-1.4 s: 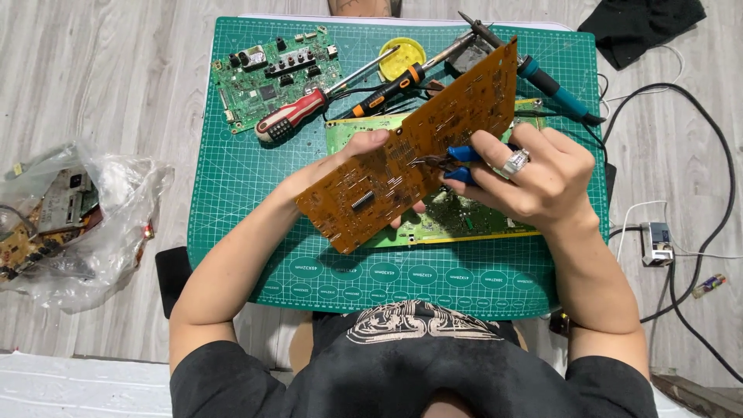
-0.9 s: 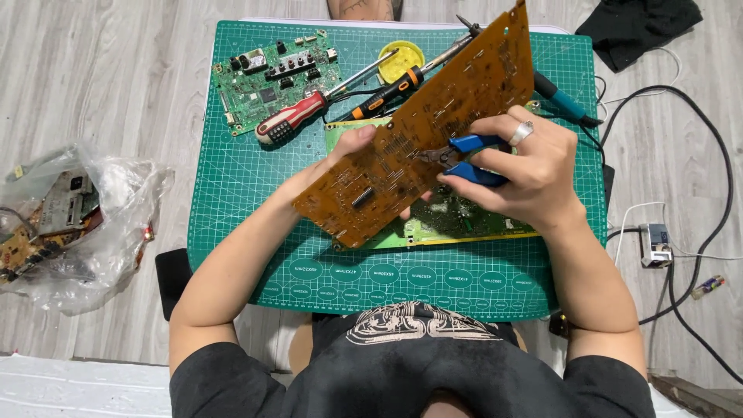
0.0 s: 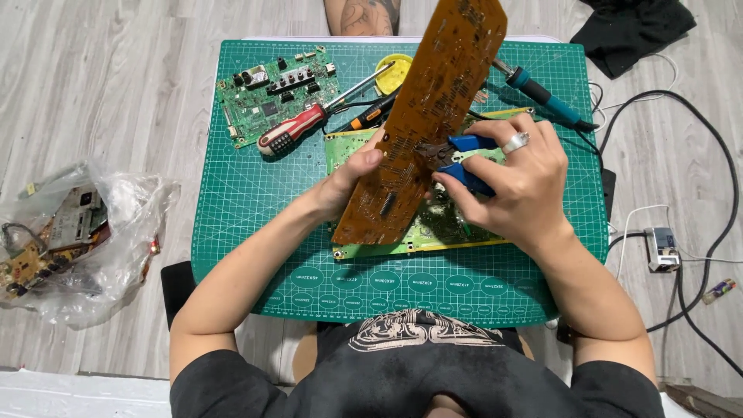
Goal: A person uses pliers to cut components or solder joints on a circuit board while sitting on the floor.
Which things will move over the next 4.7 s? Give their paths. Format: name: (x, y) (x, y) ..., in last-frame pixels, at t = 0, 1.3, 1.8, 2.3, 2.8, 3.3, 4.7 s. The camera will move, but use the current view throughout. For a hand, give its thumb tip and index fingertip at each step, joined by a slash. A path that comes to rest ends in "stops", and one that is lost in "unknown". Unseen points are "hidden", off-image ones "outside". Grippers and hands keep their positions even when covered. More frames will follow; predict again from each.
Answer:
orange-and-green circuit board: (420, 122) (409, 117) (404, 115) (419, 102) (385, 103) (382, 104) (405, 111)
blue-handled cutting pliers: (462, 159) (453, 162) (452, 164) (438, 188) (455, 156) (445, 166) (449, 164)
left hand: (377, 161)/(417, 118) (395, 181)/(405, 98) (404, 190)/(400, 93) (365, 186)/(413, 97) (350, 163)/(418, 115) (394, 202)/(421, 105) (386, 179)/(403, 128)
right hand: (442, 167)/(469, 170) (429, 166)/(456, 175) (438, 165)/(457, 197) (454, 150)/(466, 201) (456, 159)/(457, 183) (428, 174)/(459, 174) (425, 168)/(458, 170)

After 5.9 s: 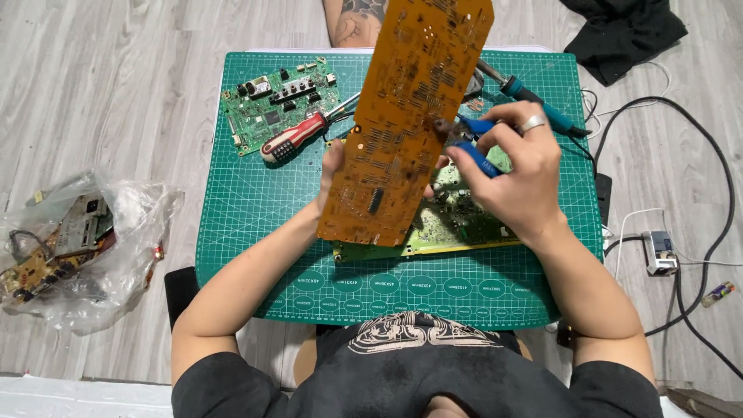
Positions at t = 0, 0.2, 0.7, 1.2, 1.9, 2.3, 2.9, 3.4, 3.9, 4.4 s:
orange-and-green circuit board: (406, 116) (397, 112) (403, 110) (399, 109) (438, 167) (439, 192) (427, 202) stops
blue-handled cutting pliers: (470, 139) (485, 125) (473, 139) (479, 136) (584, 86) (503, 125) (570, 160) (566, 185) (557, 186) (557, 186)
left hand: (365, 134)/(423, 128) (359, 130)/(419, 123) (344, 137)/(415, 121) (346, 137)/(413, 111) (401, 225)/(394, 107) (397, 248)/(417, 133) (305, 244)/(335, 213) (231, 222)/(223, 190) (217, 220)/(209, 187) (225, 218)/(218, 191)
right hand: (451, 146)/(482, 159) (462, 125)/(494, 145) (452, 151)/(482, 153) (455, 138)/(481, 150) (562, 95)/(578, 101) (491, 141)/(510, 135) (570, 173)/(571, 190) (560, 194)/(574, 202) (601, 198)/(612, 195) (591, 221)/(602, 195)

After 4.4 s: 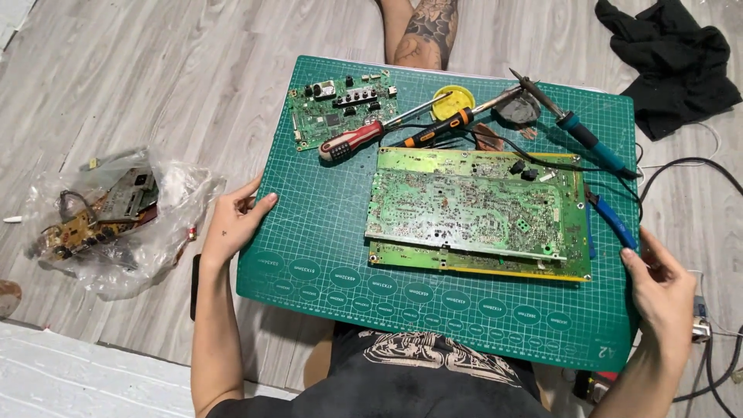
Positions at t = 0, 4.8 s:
right hand: (627, 256)/(641, 232) outside

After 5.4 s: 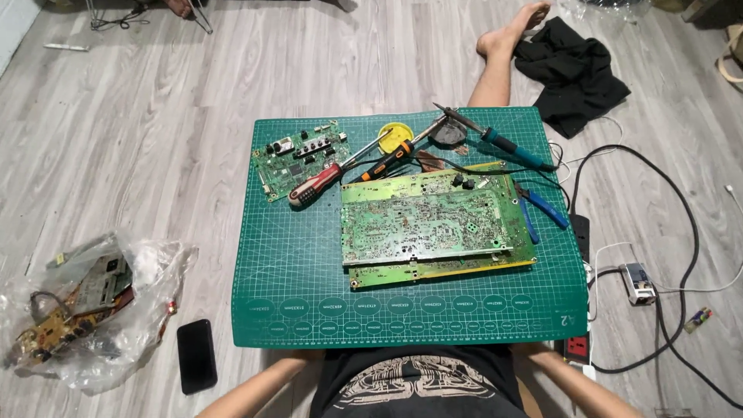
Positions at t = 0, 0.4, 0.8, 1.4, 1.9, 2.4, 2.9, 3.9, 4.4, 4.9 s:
red-and-white screwdriver: (330, 174) (330, 174) (330, 174) (333, 171) (331, 171) (322, 159) (311, 154) (320, 157) stops
right hand: (511, 392)/(510, 379) (523, 399)/(520, 383) (518, 261)/(471, 229) (564, 146)/(540, 132) (549, 152)/(534, 140) (560, 146)/(541, 139) (555, 146)/(536, 139) (549, 147)/(530, 140) (552, 146)/(533, 139) (558, 143)/(541, 134)

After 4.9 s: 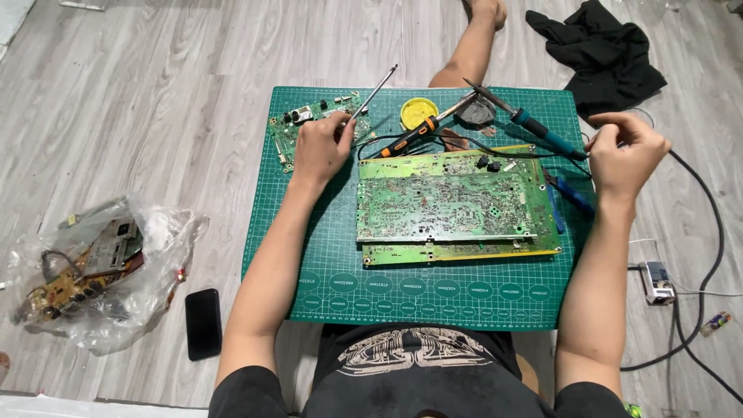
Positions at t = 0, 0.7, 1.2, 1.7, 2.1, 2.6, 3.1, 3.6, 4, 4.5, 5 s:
blue-handled cutting pliers: (563, 197) (563, 197) (563, 197) hidden hidden hidden (566, 193) (563, 193) (584, 188) (577, 143) (490, 176)
left hand: (349, 124)/(350, 122) (348, 121)/(343, 124) (344, 122)/(341, 126) (341, 120)/(340, 118) (337, 116)/(337, 115) (330, 115)/(331, 108) (343, 120)/(337, 115) (341, 123)/(336, 117) (341, 126)/(339, 117) (350, 127)/(345, 120) (357, 131)/(348, 127)
right hand: (611, 131)/(592, 120) (572, 160)/(560, 154) (552, 158)/(547, 146) (546, 159)/(542, 146) (537, 162)/(539, 150) (540, 165)/(542, 151) (565, 211)/(579, 200) (559, 223)/(576, 194) (580, 204)/(606, 188) (589, 166)/(578, 125) (479, 181)/(476, 153)

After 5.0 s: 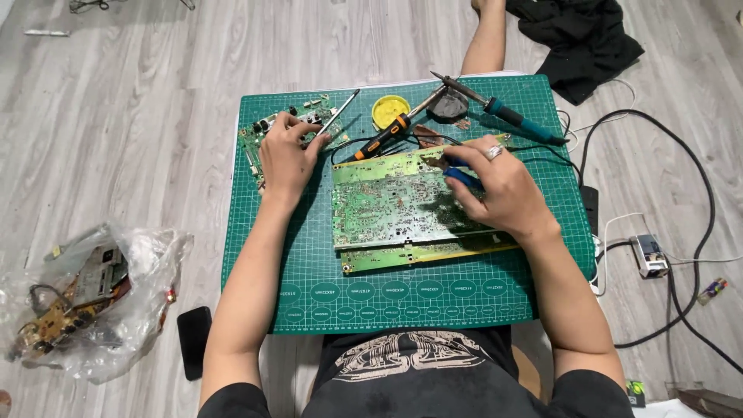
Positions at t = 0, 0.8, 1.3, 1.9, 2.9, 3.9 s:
blue-handled cutting pliers: (460, 172) (461, 180) (489, 161) (512, 156) (525, 163) (518, 167)
left hand: (327, 136)/(317, 133) (323, 137)/(318, 136) (325, 138)/(320, 138) (321, 137)/(316, 140) (312, 126)/(309, 140) (311, 126)/(307, 134)
right hand: (451, 177)/(445, 148) (451, 185)/(455, 165) (478, 166)/(481, 147) (499, 156)/(506, 133) (515, 167)/(524, 150) (506, 171)/(521, 150)

